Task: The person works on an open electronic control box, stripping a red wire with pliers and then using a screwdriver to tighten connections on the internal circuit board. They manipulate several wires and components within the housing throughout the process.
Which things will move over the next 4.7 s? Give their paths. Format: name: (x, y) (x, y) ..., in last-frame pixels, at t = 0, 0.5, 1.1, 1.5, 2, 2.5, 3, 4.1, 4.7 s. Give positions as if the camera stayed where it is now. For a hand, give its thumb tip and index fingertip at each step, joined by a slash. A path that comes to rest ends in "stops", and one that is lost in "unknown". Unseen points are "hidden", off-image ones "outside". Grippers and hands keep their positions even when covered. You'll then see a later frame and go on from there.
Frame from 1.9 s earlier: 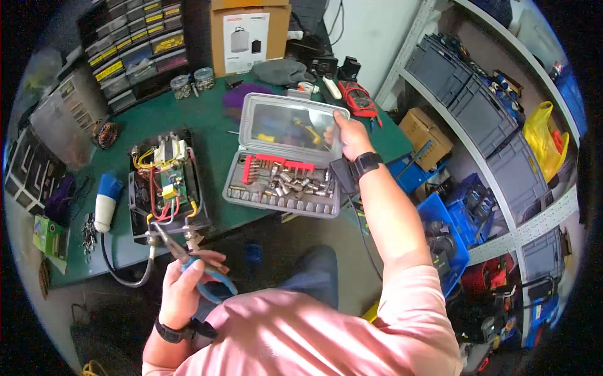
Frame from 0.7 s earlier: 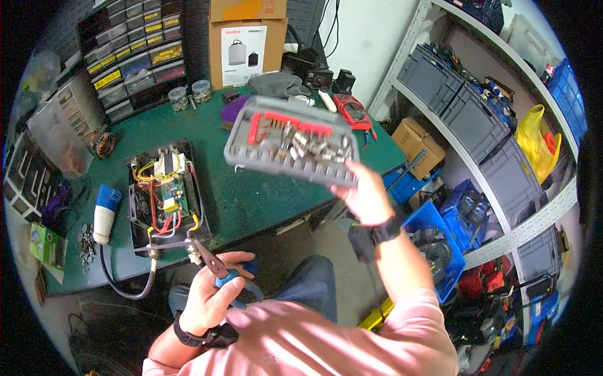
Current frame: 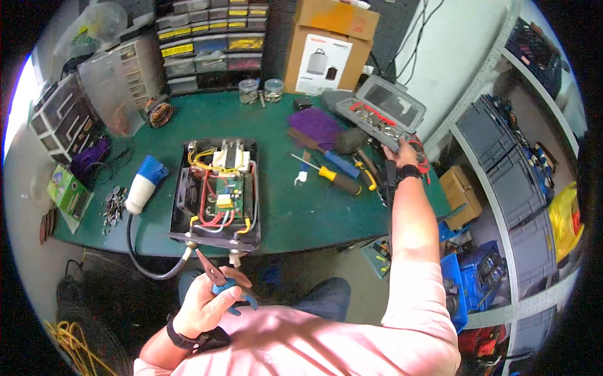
blue-handled needle-nose pliers: (224, 286) (219, 274) (272, 252) (303, 250) (318, 232) (296, 207) (284, 206) (279, 210) (279, 203)
left hand: (238, 289)/(244, 285) (233, 275)/(241, 276) (287, 253)/(297, 258) (307, 289)/(307, 263) (182, 220)/(181, 214) (226, 203)/(231, 195) (230, 204)/(230, 201) (195, 177)/(188, 172) (175, 209)/(177, 205)
right hand: (398, 134)/(392, 137) (395, 136)/(396, 139) (288, 295)/(297, 228) (312, 270)/(317, 232) (315, 257)/(308, 247) (323, 214)/(316, 198) (307, 209)/(305, 198) (300, 219)/(299, 206) (297, 212)/(293, 196)

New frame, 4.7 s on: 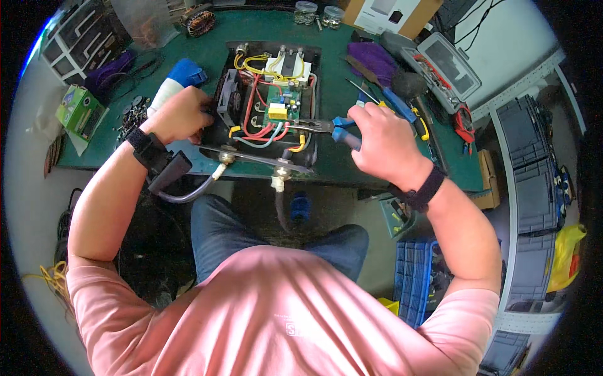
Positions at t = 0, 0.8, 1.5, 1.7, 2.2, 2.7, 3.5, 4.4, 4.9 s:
blue-handled needle-nose pliers: (337, 128) (325, 106) (317, 86) (306, 101) (318, 101) (331, 109) (426, 212) stops
left hand: (207, 120)/(210, 116) (203, 106)/(204, 98) (271, 76)/(260, 78) (256, 92)/(251, 84) (260, 106)/(268, 81) (263, 114)/(260, 103) (263, 120)/(257, 113) (255, 122)/(251, 119) (257, 122)/(251, 119)
right hand: (355, 142)/(356, 122) (347, 100)/(327, 84) (345, 99)/(342, 80) (332, 109)/(333, 94) (337, 116)/(341, 101) (355, 131)/(348, 103) (407, 228)/(409, 202) (404, 228)/(407, 204) (404, 228)/(407, 206)

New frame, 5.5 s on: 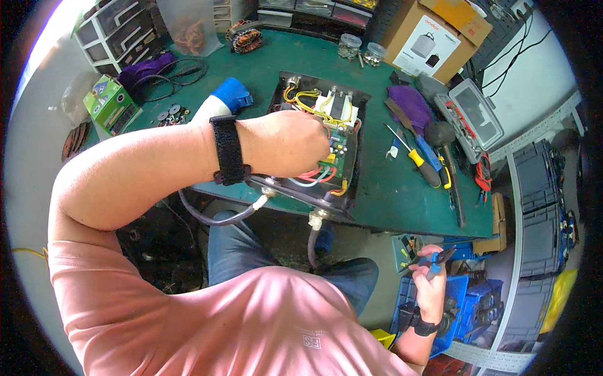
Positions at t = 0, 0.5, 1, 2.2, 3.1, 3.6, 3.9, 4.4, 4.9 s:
blue-handled needle-nose pliers: (434, 262) (392, 190) (362, 168) (353, 175) (334, 127) (332, 126) (337, 129) (358, 129) (408, 171)
left hand: (305, 165)/(297, 157) (294, 158)/(294, 155) (296, 156)/(297, 152) (256, 139)/(232, 138) (253, 164)/(239, 165) (283, 149)/(269, 142) (302, 168)/(297, 160) (304, 162)/(301, 152) (308, 166)/(308, 155)
right hand: (417, 273)/(424, 252) (406, 199)/(408, 182) (385, 175)/(383, 153) (368, 181)/(374, 175) (349, 112)/(339, 109) (342, 113)/(333, 108) (350, 115)/(335, 105) (370, 116)/(356, 101) (403, 177)/(419, 167)

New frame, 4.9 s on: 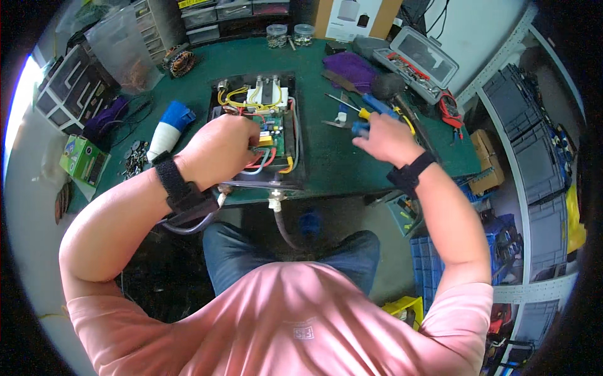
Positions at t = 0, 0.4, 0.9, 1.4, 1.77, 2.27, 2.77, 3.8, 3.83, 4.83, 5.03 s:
blue-handled needle-nose pliers: (357, 130) (346, 140) hidden hidden hidden hidden hidden (341, 135) (341, 135) hidden hidden
left hand: (252, 155)/(251, 146) (184, 152)/(183, 137) (203, 192)/(197, 174) (208, 192)/(201, 174) (203, 195)/(194, 179) (209, 197)/(201, 192) (208, 196)/(201, 194) (194, 204)/(188, 198) (194, 204)/(187, 198) (188, 205)/(183, 199) (186, 206)/(181, 200)
right hand: (359, 138)/(374, 124) (337, 137)/(347, 123) (252, 156)/(267, 144) (256, 153)/(266, 146) (256, 143)/(261, 137) (291, 144)/(302, 138) (287, 148)/(302, 142) (291, 111)/(292, 110) (293, 104)/(295, 103) (285, 107)/(291, 105) (284, 110)/(293, 106)

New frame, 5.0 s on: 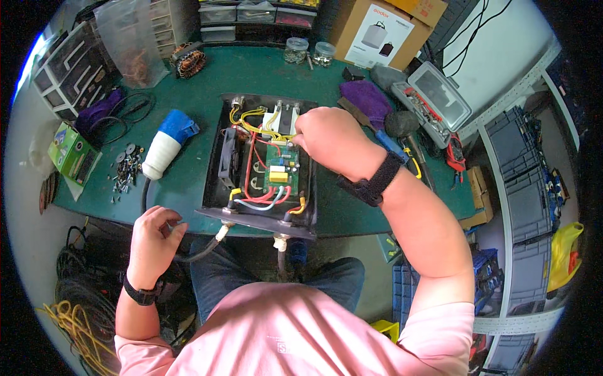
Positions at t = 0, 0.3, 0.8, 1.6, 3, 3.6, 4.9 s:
blue-handled needle-nose pliers: hidden hidden (361, 179) (394, 178) (354, 161) (336, 156) (331, 147)
left hand: (182, 229)/(177, 222) (182, 228)/(176, 222) (170, 220)/(166, 214) (366, 254)/(362, 230) (362, 177)/(363, 173) (353, 172)/(356, 169) (202, 161)/(193, 168)
right hand: (298, 140)/(307, 136) (302, 137)/(308, 135) (390, 199)/(385, 178) (392, 226)/(394, 186) (352, 209)/(353, 159) (345, 192)/(346, 143) (347, 175)/(343, 142)

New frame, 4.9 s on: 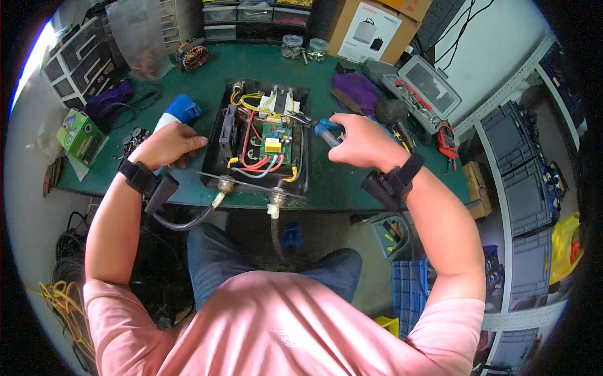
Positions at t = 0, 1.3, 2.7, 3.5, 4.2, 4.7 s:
blue-handled needle-nose pliers: (321, 127) (322, 120) (336, 104) (327, 125) (318, 129) (314, 132)
left hand: (203, 140)/(195, 148) (204, 157)/(198, 157) (264, 107)/(267, 102) (282, 113)/(286, 109) (285, 105)/(281, 106) (287, 106)/(284, 103)
right hand: (337, 151)/(333, 124) (336, 130)/(331, 110) (348, 114)/(343, 96) (343, 132)/(348, 125) (331, 132)/(338, 129) (328, 139)/(332, 137)

